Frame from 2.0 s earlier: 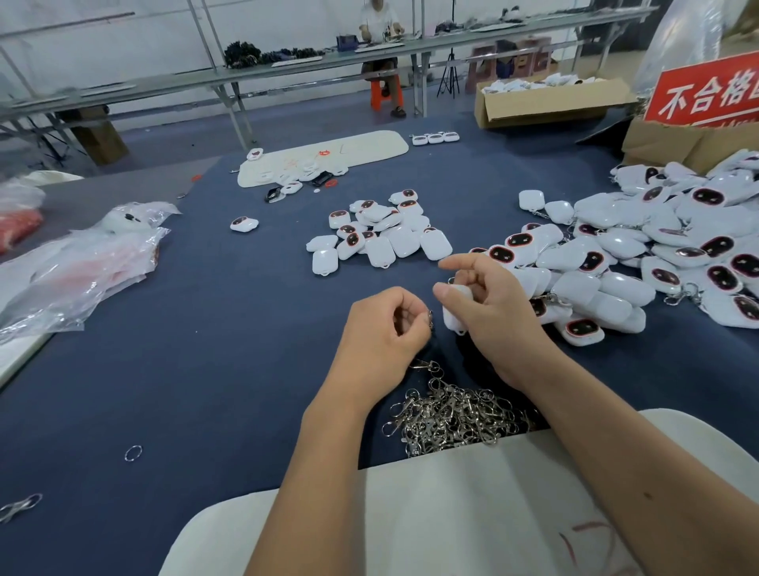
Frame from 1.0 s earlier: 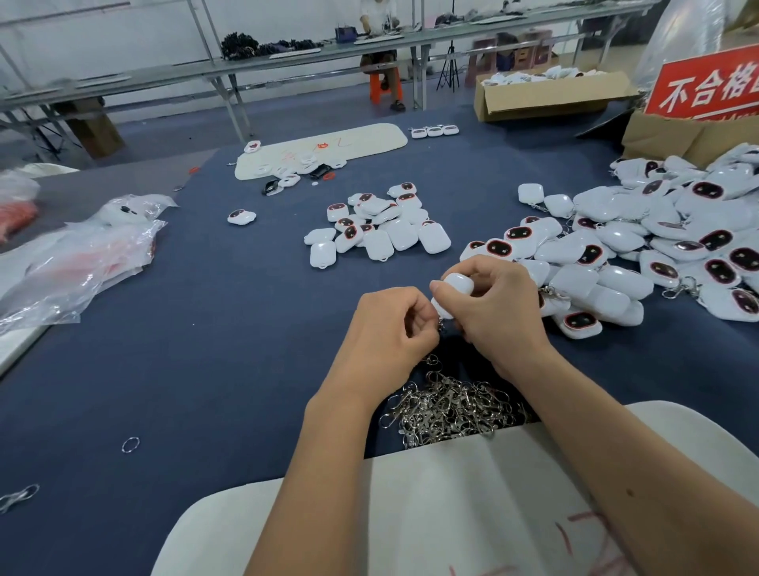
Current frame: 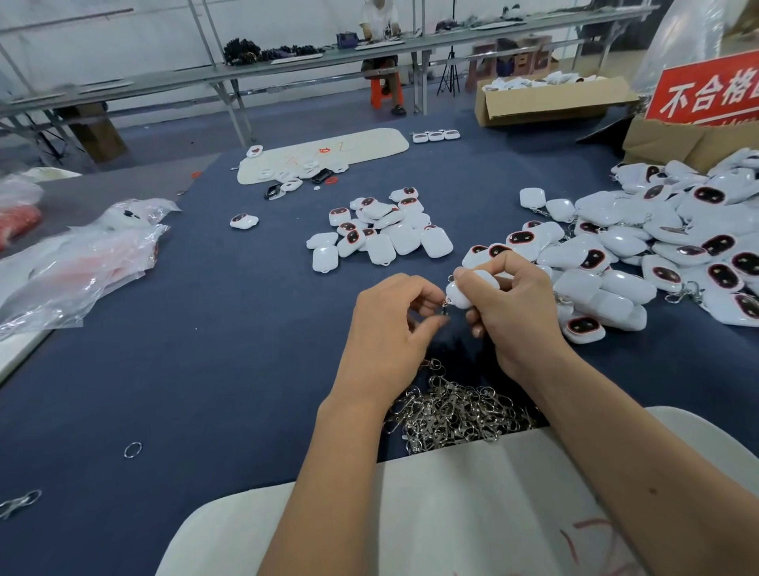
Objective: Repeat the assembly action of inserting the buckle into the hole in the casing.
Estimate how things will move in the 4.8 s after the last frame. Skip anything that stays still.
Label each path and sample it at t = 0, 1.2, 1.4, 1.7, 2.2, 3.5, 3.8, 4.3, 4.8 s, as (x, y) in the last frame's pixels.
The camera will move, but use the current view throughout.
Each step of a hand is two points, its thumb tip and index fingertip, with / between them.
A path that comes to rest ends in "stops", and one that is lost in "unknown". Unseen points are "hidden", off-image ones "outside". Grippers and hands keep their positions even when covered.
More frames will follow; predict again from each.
white plastic casing: (470, 289) (467, 283) (452, 279) (452, 278) (457, 266) (448, 269) (450, 267) stops
metal buckle with ring: (444, 310) (444, 305) (430, 299) (429, 313) (429, 277) (418, 269) (417, 267) (431, 293) (412, 283)
left hand: (441, 314)/(443, 303) (433, 297)/(430, 290) (419, 296)/(417, 287) (416, 303)/(427, 298) (423, 283)/(432, 283) (415, 277)/(424, 278) (411, 278)/(419, 276) (418, 295)/(427, 298) (414, 284)/(426, 278)
right hand: (456, 271)/(475, 282) (456, 263)/(463, 272) (442, 281)/(442, 263) (444, 276)/(440, 270) (457, 261)/(448, 255) (444, 278)/(441, 253) (449, 274)/(443, 251) (449, 268)/(446, 256) (454, 266)/(447, 253)

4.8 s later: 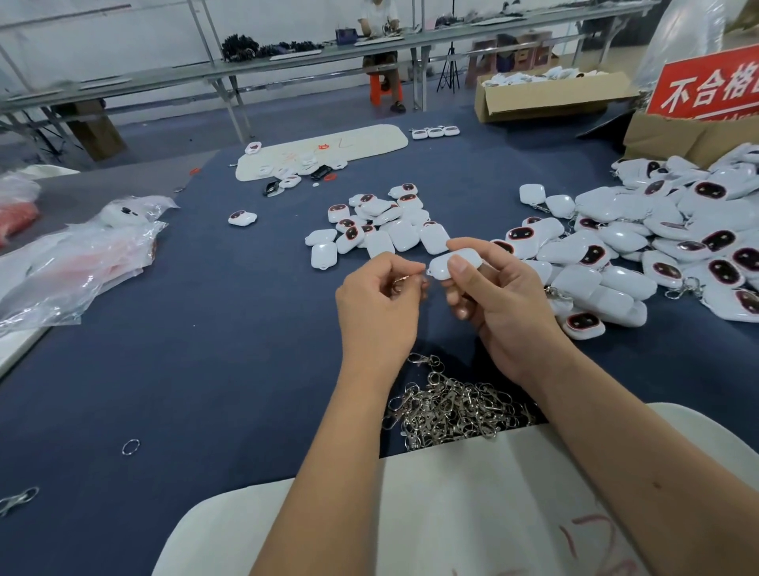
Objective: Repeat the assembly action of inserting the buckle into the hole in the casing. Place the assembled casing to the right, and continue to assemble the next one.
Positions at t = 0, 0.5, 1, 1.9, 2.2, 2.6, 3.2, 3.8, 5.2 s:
white plastic casing: (454, 264) (502, 249) (493, 257) stops
metal buckle with ring: (410, 279) (460, 276) hidden hidden hidden hidden hidden hidden hidden
white plastic casing: (379, 243) (379, 243) (416, 271) (453, 300) (459, 301) (465, 295) (468, 292) (464, 292) (458, 298)
metal buckle with ring: (425, 360) (425, 360) (425, 360) (399, 296) (413, 294) (416, 295) (420, 283) (425, 294) (425, 309)
left hand: (412, 280)/(424, 274) (412, 286)/(407, 264) (388, 298)/(415, 279) (394, 302)/(390, 305) (409, 300)/(407, 298) (410, 296)/(406, 295) (415, 289)/(410, 287) (417, 289)/(419, 291) (406, 299)/(416, 307)
right hand: (453, 261)/(446, 249) (479, 250)/(515, 218) (447, 285)/(433, 274) (427, 290)/(410, 279) (417, 299)/(413, 291) (424, 295)/(425, 291) (426, 286)/(423, 293) (430, 284)/(428, 290) (433, 293)/(425, 300)

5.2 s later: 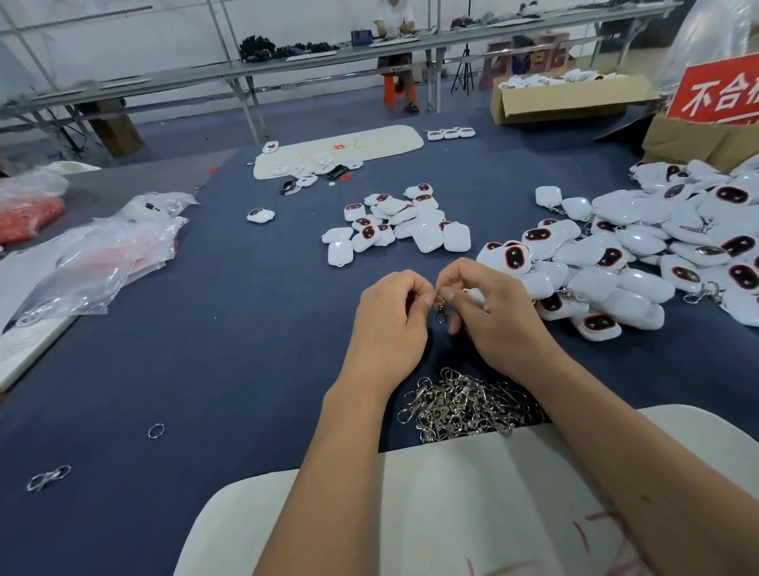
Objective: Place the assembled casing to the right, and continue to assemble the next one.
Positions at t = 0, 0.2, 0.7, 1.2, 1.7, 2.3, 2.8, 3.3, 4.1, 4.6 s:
white plastic casing: (474, 297) (476, 296) (481, 294) (472, 296) (479, 294) (482, 295) (485, 292) (486, 296) (491, 285) (482, 284)
left hand: (422, 297)/(432, 304) (421, 289)/(429, 298) (427, 284)/(436, 292) (421, 295)/(429, 302) (430, 290)/(435, 297) (425, 288)/(433, 298) (426, 283)/(434, 293) (439, 291)/(442, 300) (429, 289)/(438, 298) (420, 292)/(436, 303)
right hand: (449, 292)/(441, 298) (446, 287)/(440, 296) (449, 281)/(444, 295) (450, 291)/(445, 306) (449, 288)/(441, 296) (455, 284)/(446, 293) (479, 297)/(452, 265) (455, 289)/(441, 295) (475, 278)/(477, 241) (475, 300)/(467, 260)

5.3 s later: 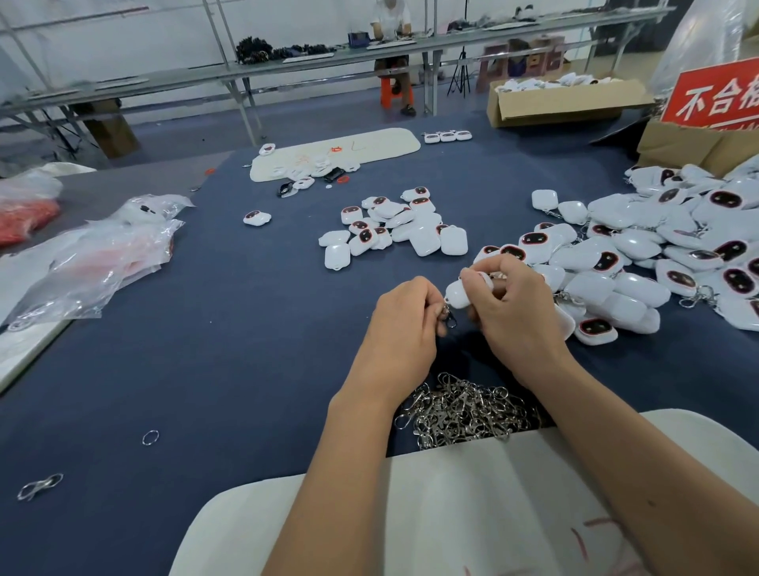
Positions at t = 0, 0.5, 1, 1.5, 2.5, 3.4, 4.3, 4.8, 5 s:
metal buckle with ring: (448, 315) (447, 316) (447, 315) (449, 293) (450, 296) (439, 305) (430, 298) (441, 285) (427, 283)
left hand: (426, 305)/(440, 315) (427, 302)/(439, 311) (419, 306)/(433, 310) (435, 293)/(445, 295) (443, 291)/(448, 284) (437, 294)/(437, 287) (419, 299)/(421, 289) (441, 299)/(436, 285) (423, 294)/(427, 281)

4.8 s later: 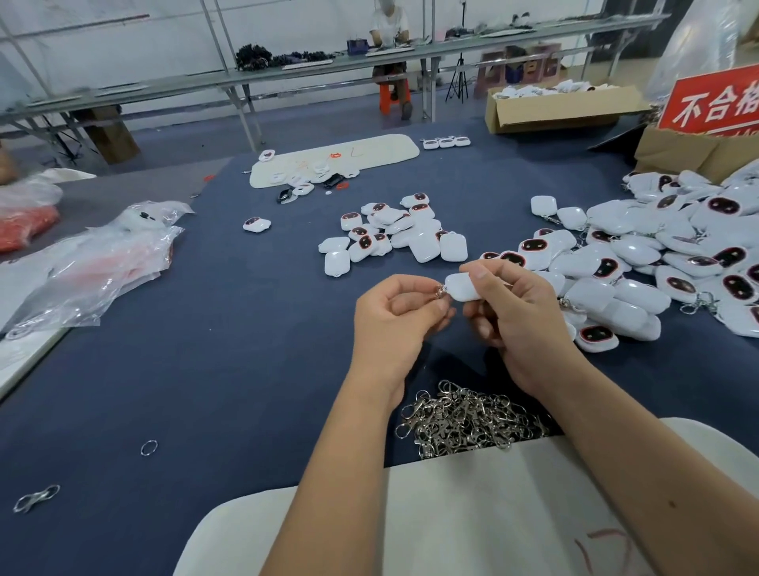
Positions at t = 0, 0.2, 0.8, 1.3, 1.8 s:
metal buckle with ring: (441, 292) (427, 290) (436, 292) (452, 298) (443, 308)
left hand: (442, 306)/(436, 293) (423, 301)/(427, 288) (425, 297)/(432, 288) (435, 297)/(444, 288) (429, 302)/(447, 305)

